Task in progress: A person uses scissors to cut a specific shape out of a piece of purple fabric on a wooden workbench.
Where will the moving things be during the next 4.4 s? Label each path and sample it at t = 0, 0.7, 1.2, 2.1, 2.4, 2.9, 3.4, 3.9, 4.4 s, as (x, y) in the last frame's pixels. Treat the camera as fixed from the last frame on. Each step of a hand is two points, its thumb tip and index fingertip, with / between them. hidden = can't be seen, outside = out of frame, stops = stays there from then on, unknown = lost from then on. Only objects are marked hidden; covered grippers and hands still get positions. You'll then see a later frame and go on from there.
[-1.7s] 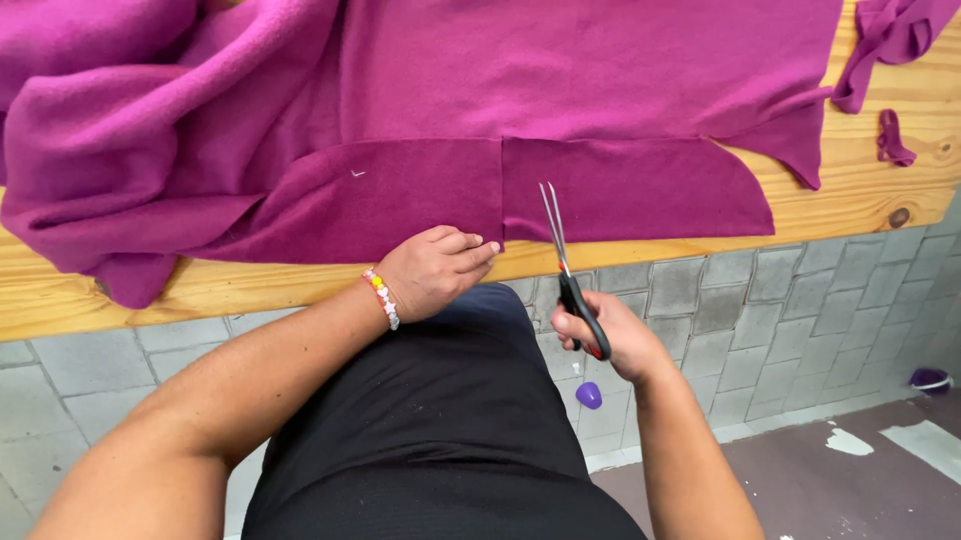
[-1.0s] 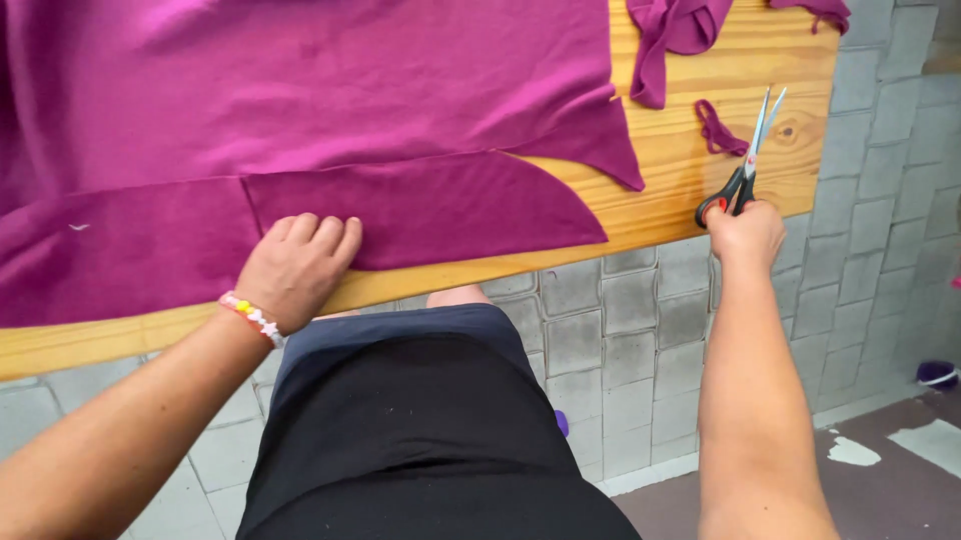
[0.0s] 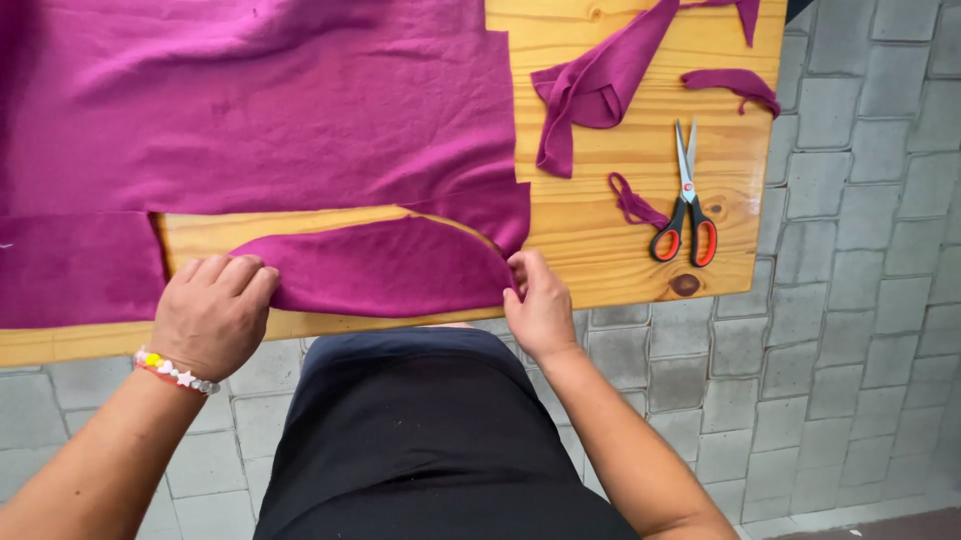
curved purple fabric cutout: (383, 270) (565, 60) (576, 15) stops
large purple fabric sheet: (210, 120) (210, 120) (210, 120) (166, 135) (178, 132) (173, 136) (180, 173) (183, 172) (259, 168)
left hand: (254, 278)/(263, 285) (443, 17)/(436, 38) (376, 123)/(384, 70) (96, 257)/(39, 206) (93, 257)/(46, 201) (131, 257)/(125, 254) (288, 296)/(289, 295) (272, 283)/(278, 276) outside
right hand: (511, 293)/(511, 266) (712, 127)/(716, 115) (530, 181)/(532, 147) (518, 223)/(519, 220) (514, 228)/(506, 199) (602, 194)/(601, 179) (449, 168)/(444, 160) (373, 251)/(335, 231) (705, 164)/(696, 165)

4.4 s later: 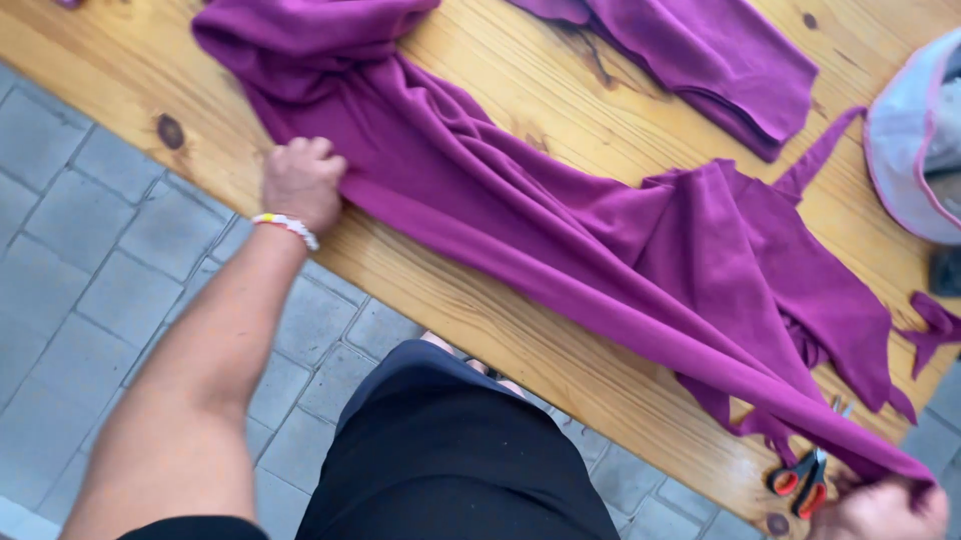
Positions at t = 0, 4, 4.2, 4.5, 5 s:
large purple fabric sheet: (503, 218) (464, 190) (468, 195) (483, 195) (440, 226)
right hand: (904, 467)/(893, 462) (672, 382)/(685, 382) (670, 391)/(682, 404) (652, 381)/(667, 391) (654, 394)/(661, 403)

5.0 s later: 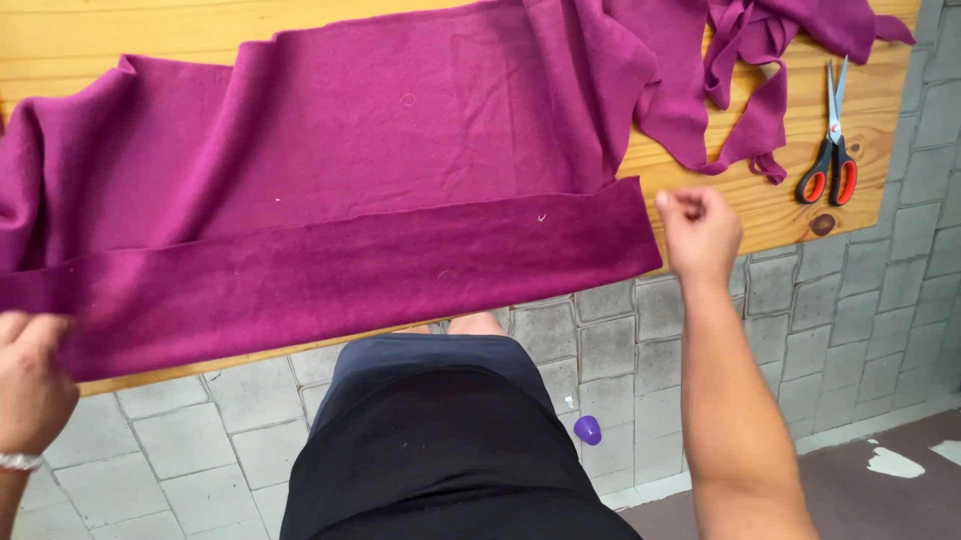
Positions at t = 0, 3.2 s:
large purple fabric sheet: (345, 202) (422, 160)
left hand: (49, 363)/(74, 325) (150, 216)/(162, 210)
right hand: (663, 196)/(674, 197) (651, 183)/(653, 164)

